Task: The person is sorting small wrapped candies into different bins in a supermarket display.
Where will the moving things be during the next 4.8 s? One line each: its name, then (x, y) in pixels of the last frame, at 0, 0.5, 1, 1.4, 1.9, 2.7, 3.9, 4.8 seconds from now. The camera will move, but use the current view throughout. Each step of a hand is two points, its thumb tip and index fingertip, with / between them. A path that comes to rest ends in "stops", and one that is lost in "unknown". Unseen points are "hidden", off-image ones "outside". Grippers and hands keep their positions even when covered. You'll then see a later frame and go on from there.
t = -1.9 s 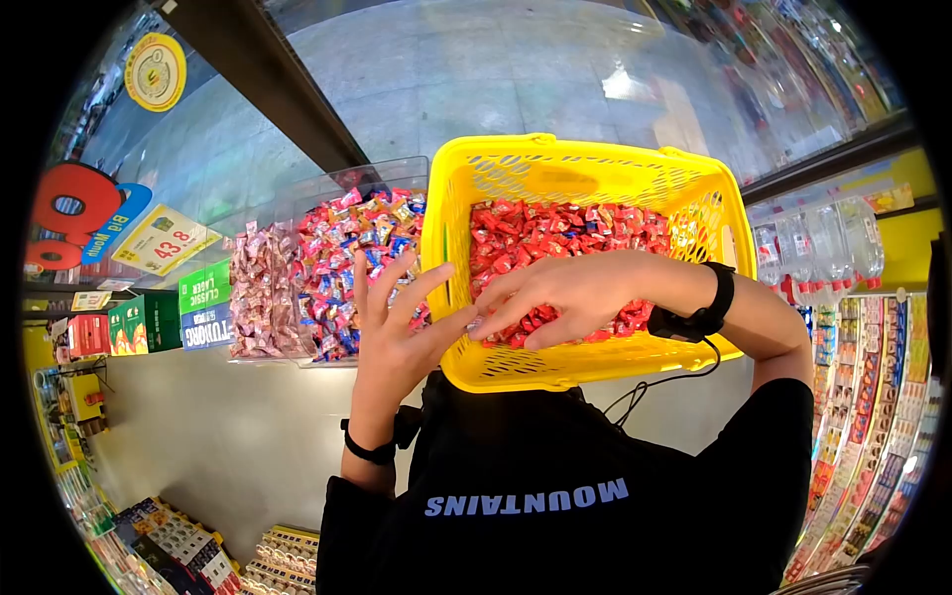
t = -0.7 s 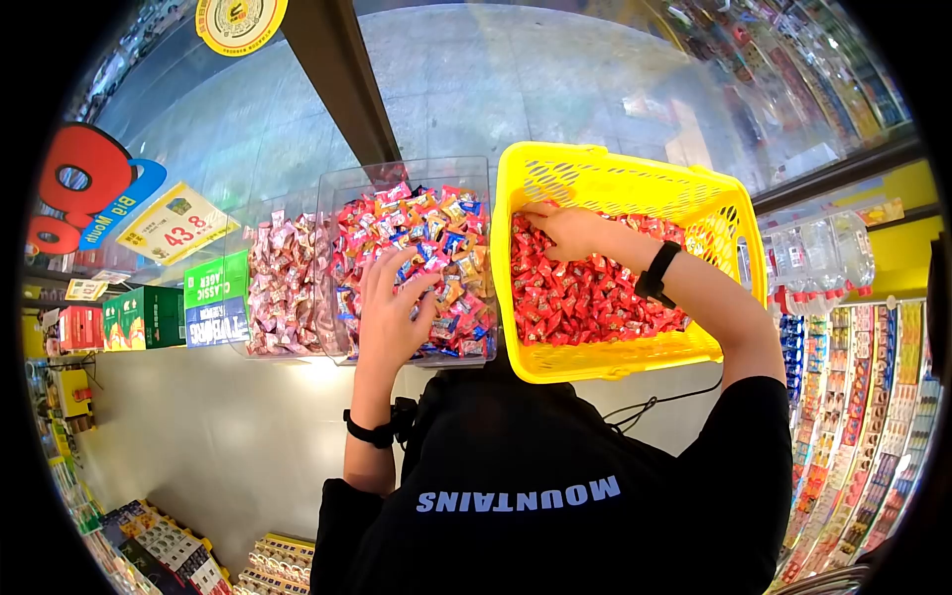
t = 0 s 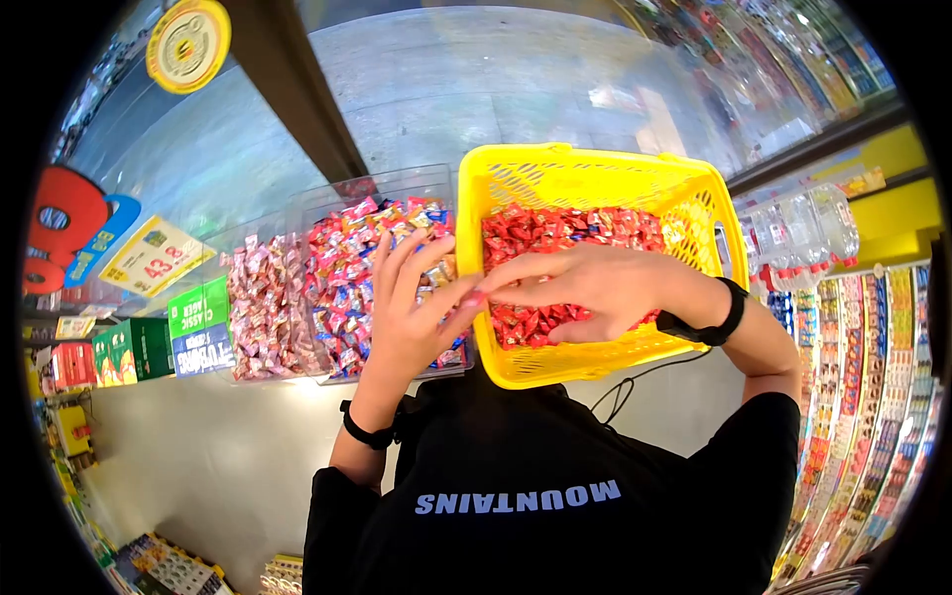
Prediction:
blue and white wrapped candy: hidden hidden (590, 228) (512, 284) hidden hidden hidden hidden
left hand: (470, 300)/(471, 275) (392, 302)/(407, 264) (418, 289)/(433, 256) (493, 299)/(497, 270) (405, 300)/(394, 272) unknown
right hand: (560, 331)/(491, 299) (590, 251)/(576, 233) (581, 242)/(581, 239) (531, 287)/(523, 274) (524, 257)/(511, 245) (516, 264)/(508, 248) (519, 259)/(510, 242) (544, 275)/(537, 262)

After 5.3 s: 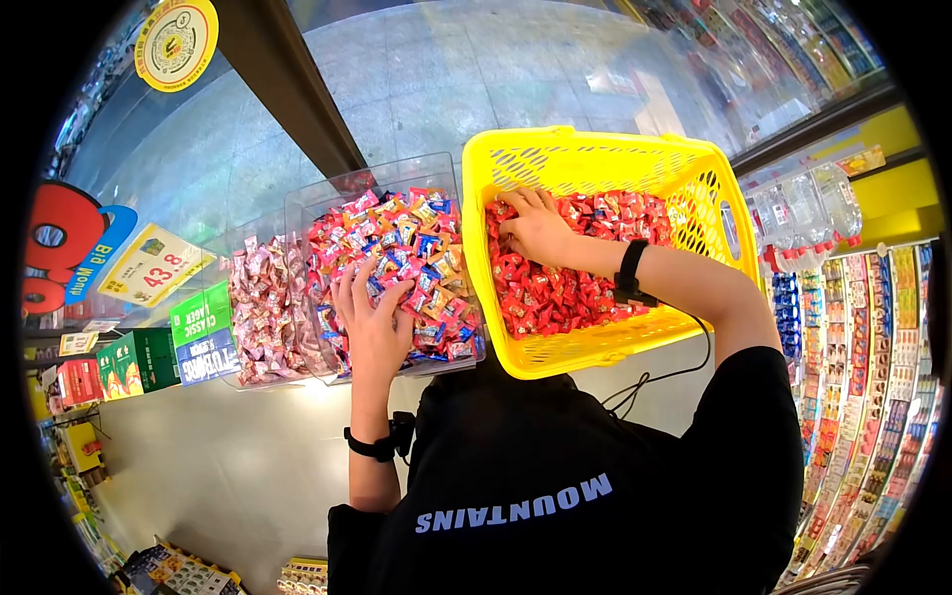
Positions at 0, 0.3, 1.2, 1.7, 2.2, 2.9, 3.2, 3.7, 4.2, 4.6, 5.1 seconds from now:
pink and white wrapped candy: hidden hidden hidden hidden hidden hidden hidden hidden (498, 266) (493, 302) hidden
left hand: (393, 310)/(408, 285) (396, 311)/(409, 285) (477, 325)/(474, 298) (407, 300)/(399, 298) (415, 310)/(405, 294) (408, 298)/(399, 289) (404, 307)/(382, 288) (403, 308)/(382, 285) (442, 309)/(424, 277) (486, 314)/(476, 293) (417, 304)/(401, 288)
right hand: (512, 244)/(504, 237) (513, 248)/(508, 239) (517, 319)/(517, 296) (545, 264)/(545, 256) (533, 252)/(538, 238) (533, 257)/(522, 240) (513, 241)/(509, 227) (515, 244)/(516, 231) (513, 274)/(502, 253) (509, 312)/(497, 290) (514, 257)/(497, 234)

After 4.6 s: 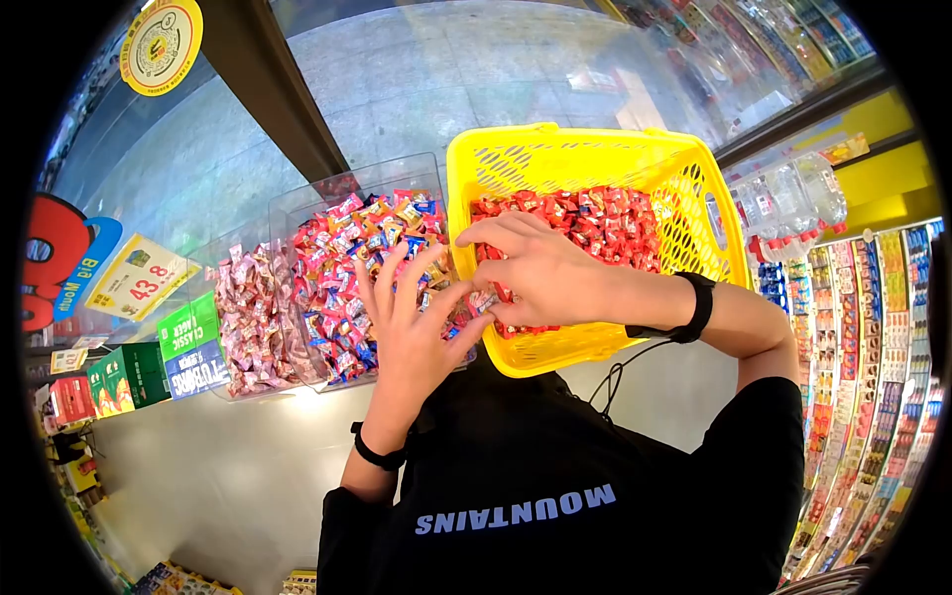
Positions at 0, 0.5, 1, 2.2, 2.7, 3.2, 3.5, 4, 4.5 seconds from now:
reddish pink wrapped candy: hidden hidden hidden (496, 273) (501, 297) hidden hidden hidden hidden
left hand: (476, 314)/(465, 292) (405, 307)/(388, 291) (406, 302)/(388, 287) (472, 296)/(478, 279) (479, 305)/(476, 302) (394, 302)/(387, 300) (390, 302)/(385, 298) (392, 299)/(387, 296) (392, 297)/(383, 289)
right hand: (499, 311)/(486, 289) (500, 256)/(482, 234) (496, 259)/(480, 236) (551, 312)/(504, 302) (576, 312)/(542, 304) (519, 238)/(503, 226) (524, 244)/(502, 234) (525, 242)/(516, 233) (517, 236)/(495, 225)

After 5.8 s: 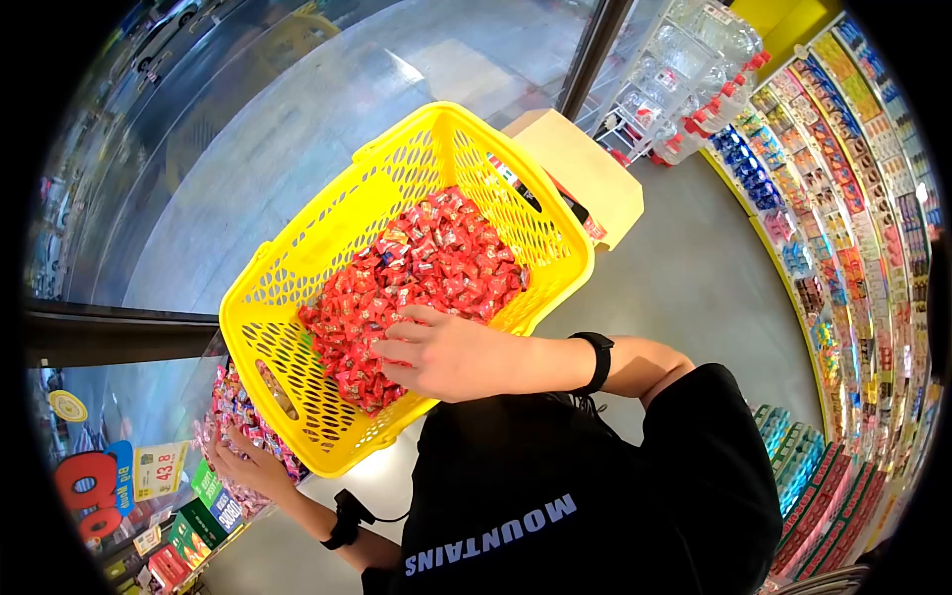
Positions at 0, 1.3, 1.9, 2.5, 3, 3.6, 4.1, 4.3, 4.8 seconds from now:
pink and silver wrapped candy: hidden hidden hidden hidden hidden (406, 252) (308, 400) (308, 403) hidden
left hand: (234, 427)/(233, 432) (280, 400)/(255, 381) (266, 403)/(250, 387) (320, 419)/(309, 413) (260, 426)/(251, 427) (273, 420)/(257, 416) (306, 408)/(287, 394) (304, 407)/(292, 401) (267, 425)/(253, 419)
right hand: (421, 381)/(398, 369) (402, 288)/(390, 272) (417, 283)/(400, 270) (360, 424)/(326, 422) (414, 266)/(405, 260) (417, 259)/(410, 258) (324, 390)/(315, 386) (325, 380)/(314, 374) (413, 269)/(407, 255)

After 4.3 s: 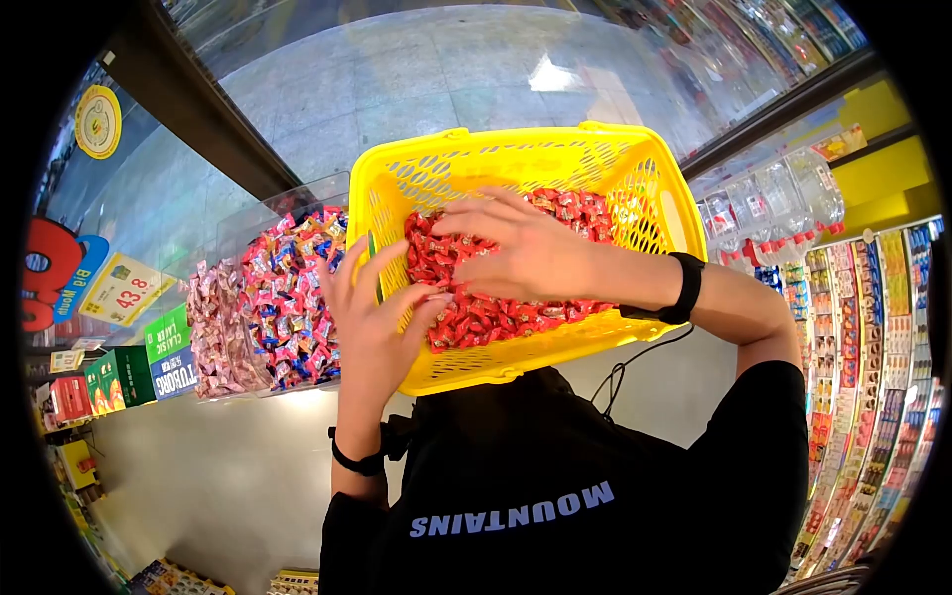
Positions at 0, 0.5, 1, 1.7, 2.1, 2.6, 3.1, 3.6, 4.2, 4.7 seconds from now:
pink and white wrapped candy: hidden (522, 209) (476, 290) hidden hidden hidden hidden hidden hidden hidden
pink and white wrapped candy: hidden hidden hidden hidden hidden hidden hidden (564, 230) (511, 313) hidden
left hand: (431, 303)/(424, 288) (329, 304)/(319, 289) (458, 309)/(451, 278) (338, 300)/(333, 290) (342, 293)/(341, 283) (461, 315)/(457, 298) (328, 305)/(321, 302) (336, 307)/(330, 288) (478, 311)/(489, 309) (316, 303)/(312, 289)
right hand: (480, 286)/(475, 274) (542, 241)/(541, 226) (504, 287)/(495, 273) (586, 234)/(574, 222) (579, 231)/(576, 222) (495, 314)/(487, 295) (592, 248)/(585, 228) (574, 239)/(571, 229) (540, 324)/(529, 300) (563, 320)/(553, 294)

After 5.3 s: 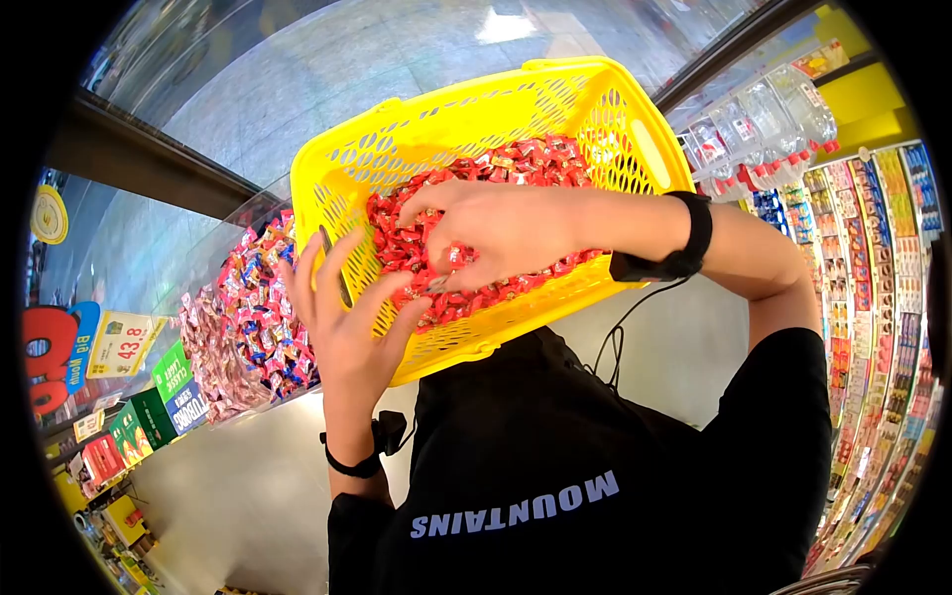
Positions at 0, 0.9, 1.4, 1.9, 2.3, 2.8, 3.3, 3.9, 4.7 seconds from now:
left hand: (413, 300)/(401, 282) (265, 306)/(250, 293) (561, 176)/(567, 144) (567, 196)/(563, 154) (549, 258)/(537, 203) (526, 254)/(522, 212) (499, 249)/(502, 219) (417, 225)/(414, 176) (307, 326)/(283, 287)
right hand: (455, 290)/(453, 272) (630, 189)/(630, 169) (630, 196)/(633, 178) (623, 199)/(623, 177) (622, 201)/(624, 182) (620, 203)/(622, 184) (618, 213)/(619, 195) (614, 214)/(613, 198) (531, 218)/(523, 203)

